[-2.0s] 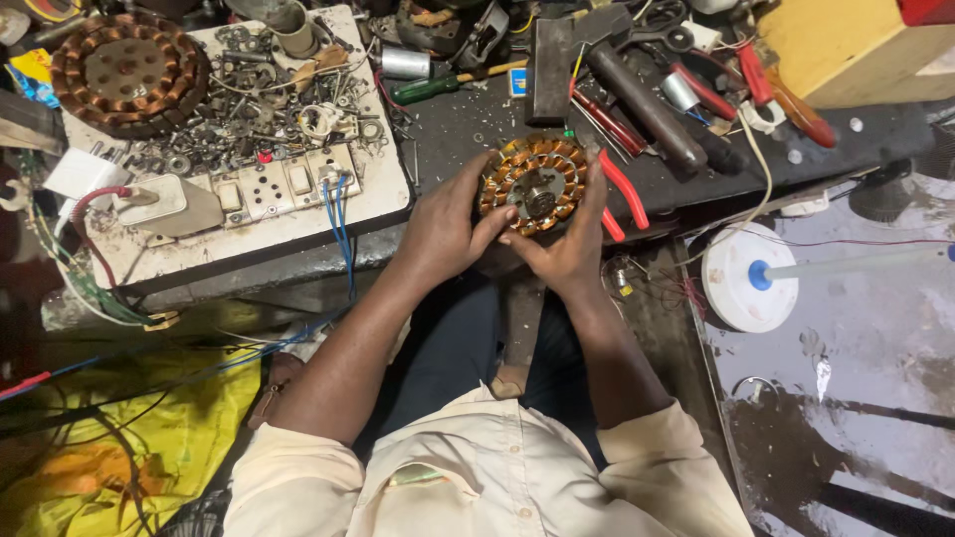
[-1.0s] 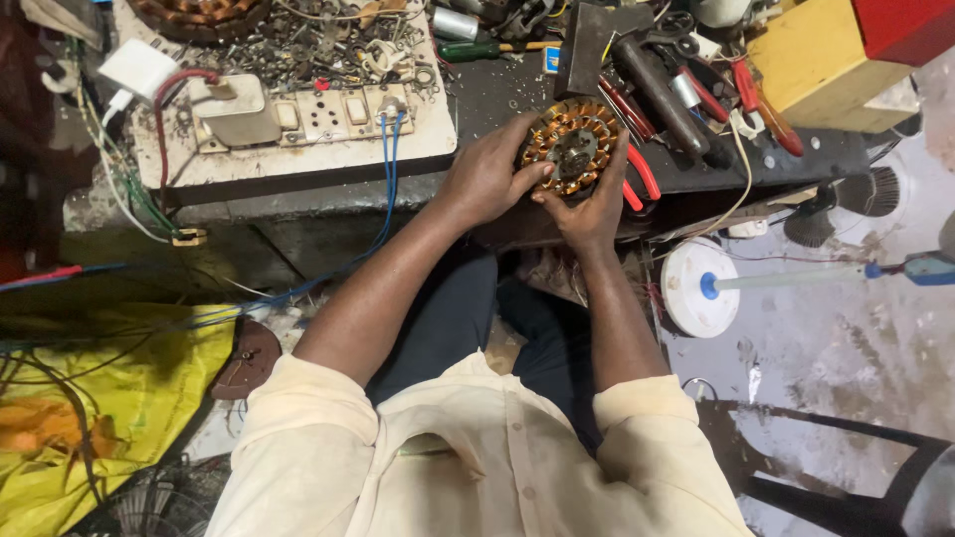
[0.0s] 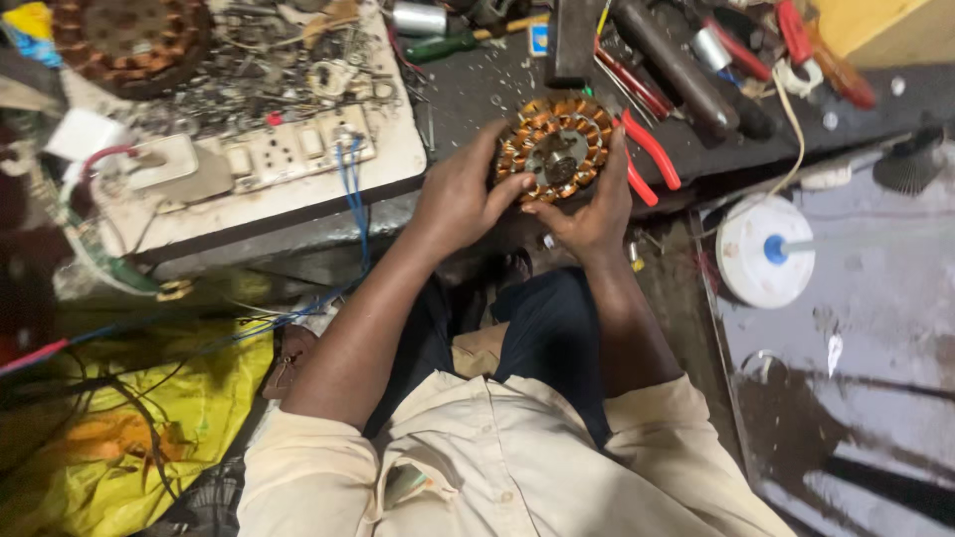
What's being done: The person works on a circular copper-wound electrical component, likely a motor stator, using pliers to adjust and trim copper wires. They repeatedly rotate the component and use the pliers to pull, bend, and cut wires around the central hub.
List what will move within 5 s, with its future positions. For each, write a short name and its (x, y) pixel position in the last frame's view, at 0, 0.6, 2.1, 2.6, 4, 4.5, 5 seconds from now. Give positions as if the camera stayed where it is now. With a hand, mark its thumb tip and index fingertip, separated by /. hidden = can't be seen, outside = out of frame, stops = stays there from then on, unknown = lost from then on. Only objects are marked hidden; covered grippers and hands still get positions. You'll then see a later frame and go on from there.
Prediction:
copper-wound stator with shaft: (557, 152) (551, 153) (533, 169) (527, 171) (527, 167) (531, 170) (539, 166)
left hand: (530, 179)/(502, 118) (527, 179)/(501, 127) (500, 185)/(515, 164) (511, 232)/(482, 138) (513, 231)/(501, 179) (515, 228)/(515, 177) (542, 208)/(536, 194)
right hand: (522, 211)/(625, 128) (521, 212)/(620, 139) (517, 223)/(587, 138) (516, 221)/(584, 137) (539, 215)/(536, 200) (555, 207)/(551, 199) (564, 203)/(559, 198)

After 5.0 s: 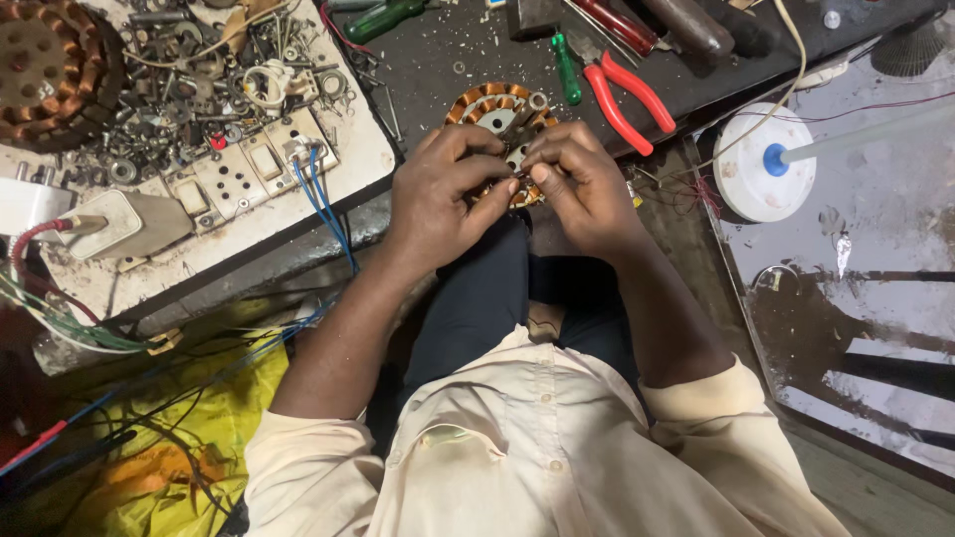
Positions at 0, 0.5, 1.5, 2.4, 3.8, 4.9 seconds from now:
red-handled cutting pliers: (616, 90) (616, 90) (616, 90) (614, 91) (586, 256) (563, 222)
right hand: (537, 173)/(531, 167) (533, 188)/(528, 162) (543, 180)/(536, 168) (604, 140)/(637, 78) (588, 279)/(571, 277) (567, 249)/(568, 260)

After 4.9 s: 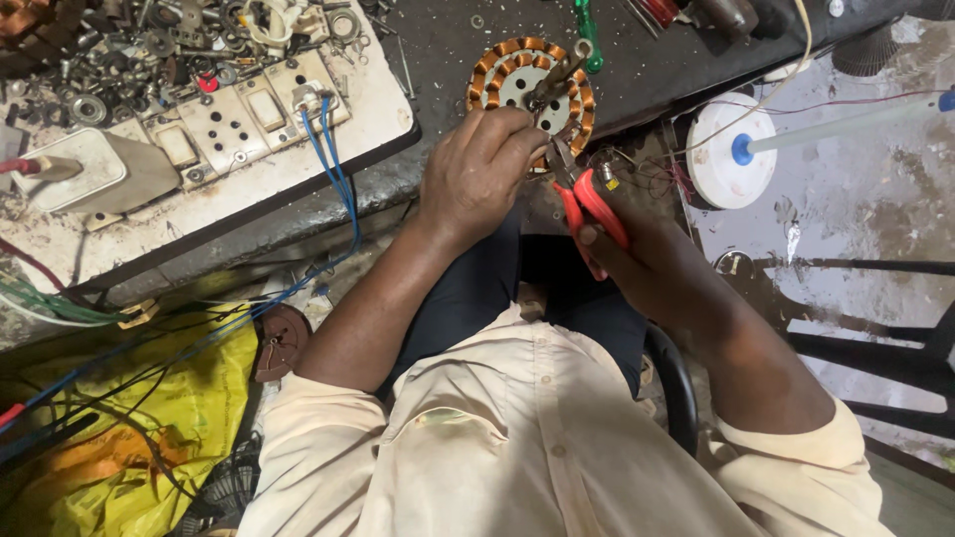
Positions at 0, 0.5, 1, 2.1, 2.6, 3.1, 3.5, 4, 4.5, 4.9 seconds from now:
copper-wound stator with shaft: (533, 100) (534, 96) (539, 99) (543, 99) (534, 90) (533, 80) (535, 77) (522, 67) (527, 77) (543, 84)
red-handled cutting pliers: (583, 201) (569, 206) (559, 208) (661, 109) (642, 17) stops
left hand: (539, 155)/(539, 135) (537, 153)/(530, 124) (537, 157)/(537, 117) (537, 140)/(527, 101) (537, 140)/(513, 92) (545, 144)/(532, 94) (548, 154)/(523, 68) (540, 139)/(515, 51) (540, 145)/(515, 42) (576, 146)/(514, 21)
right hand: (585, 230)/(581, 242) (565, 227)/(556, 240) (535, 245)/(532, 224) (641, 147)/(672, 97) (552, 157)/(553, 127) (559, 131)/(563, 117) (558, 127)/(558, 115) (531, 126)/(528, 106) (534, 134)/(528, 103) (573, 114)/(576, 96)

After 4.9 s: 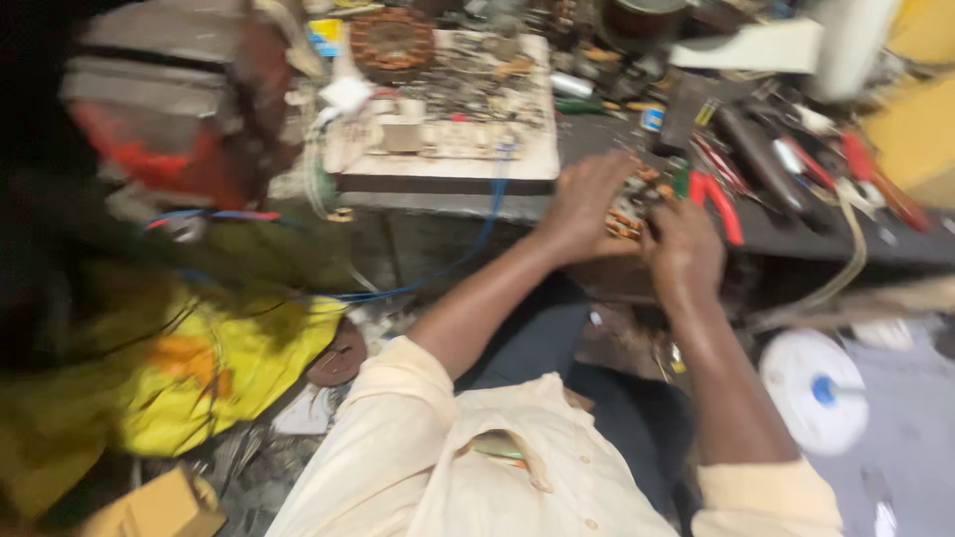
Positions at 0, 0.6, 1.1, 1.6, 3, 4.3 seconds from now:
copper-wound stator with shaft: (633, 201) (640, 190) (636, 191) (643, 191) (637, 198) (637, 223)
left hand: (641, 246)/(631, 159) (637, 239)/(624, 145) (635, 242)/(624, 151) (634, 248)/(627, 150) (640, 248)/(620, 158) (623, 268)/(635, 187)
right hand: (644, 229)/(650, 216) (646, 217)/(650, 211) (644, 217)/(654, 212) (647, 224)/(657, 221) (653, 278)/(663, 275) (776, 468)/(782, 443)

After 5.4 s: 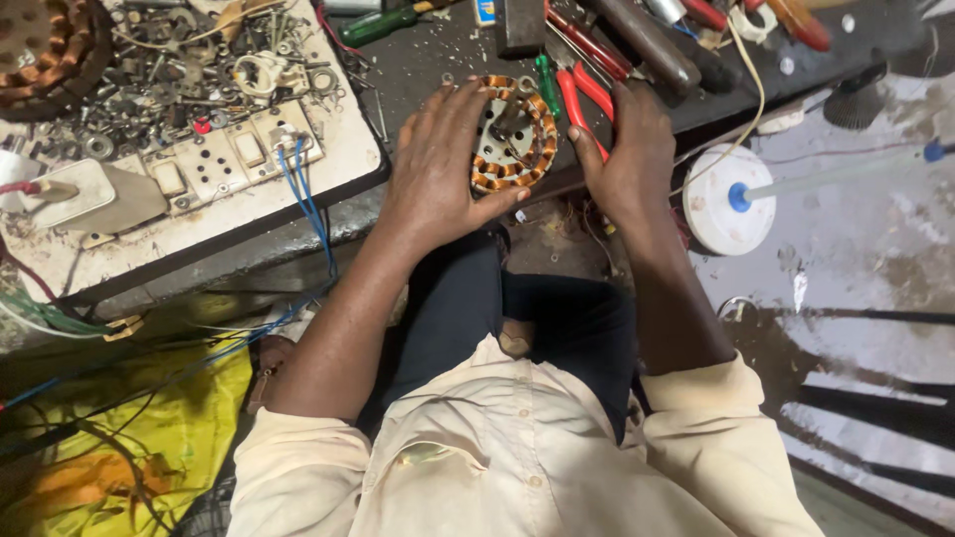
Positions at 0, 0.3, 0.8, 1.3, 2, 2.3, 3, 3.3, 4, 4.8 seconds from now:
copper-wound stator with shaft: (504, 134) (503, 135) (500, 140) (515, 143) (523, 151) (517, 146) stops
red-handled cutting pliers: (583, 98) (578, 101) (607, 240) (589, 312) (551, 274) (557, 252) (554, 247) (559, 235) (564, 227) (562, 226)
left hand: (524, 196)/(479, 87) (524, 200)/(477, 91) (514, 190)/(477, 100) (518, 180)/(527, 162) (529, 179)/(533, 168) (527, 183)/(533, 168) (529, 177)/(529, 168) stops
right hand: (575, 134)/(622, 80) (574, 138)/(607, 81) (616, 272)/(598, 227) (589, 345)/(570, 308) (560, 295)/(522, 291) (574, 272)/(539, 256) (569, 262)/(535, 266) (573, 245)/(545, 255) (574, 241)/(556, 251) (569, 248)/(558, 249)

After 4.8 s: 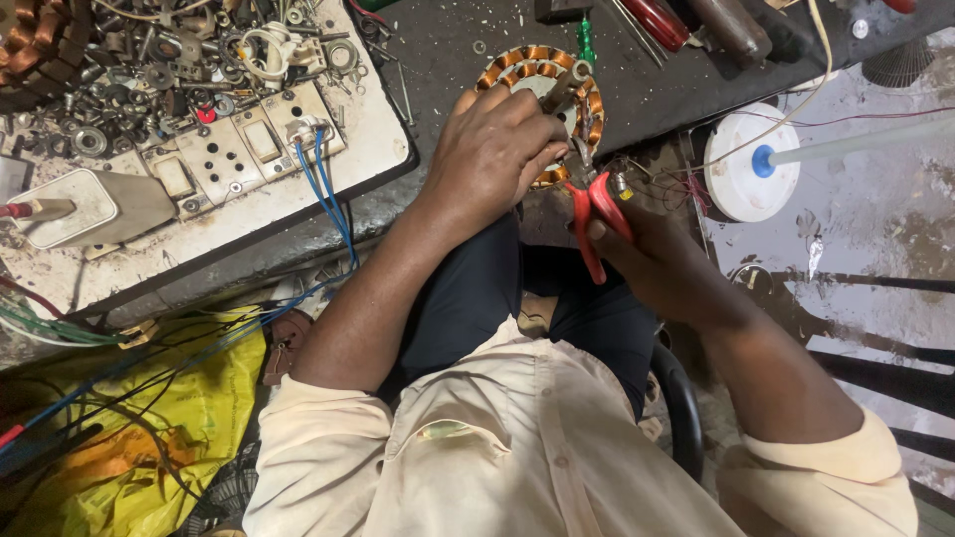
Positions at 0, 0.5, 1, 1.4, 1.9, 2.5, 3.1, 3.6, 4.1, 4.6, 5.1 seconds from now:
red-handled cutting pliers: (592, 206) (588, 205) (587, 203) (657, 201) (642, 61) stops
left hand: (563, 152)/(555, 136) (563, 154)/(552, 138) (564, 154)/(552, 139) (560, 153)/(549, 138) (559, 147)/(550, 135) (542, 128)/(544, 112) (519, 112)/(515, 54) stops
right hand: (600, 231)/(586, 230) (589, 220)/(564, 230) (572, 219)/(560, 231) (642, 233)/(632, 205) (577, 171)/(588, 131) (566, 152)/(573, 118) (569, 148)/(568, 112) (604, 165)/(621, 128) (561, 169)/(556, 140) (567, 175)/(543, 130) (585, 163)/(568, 152)

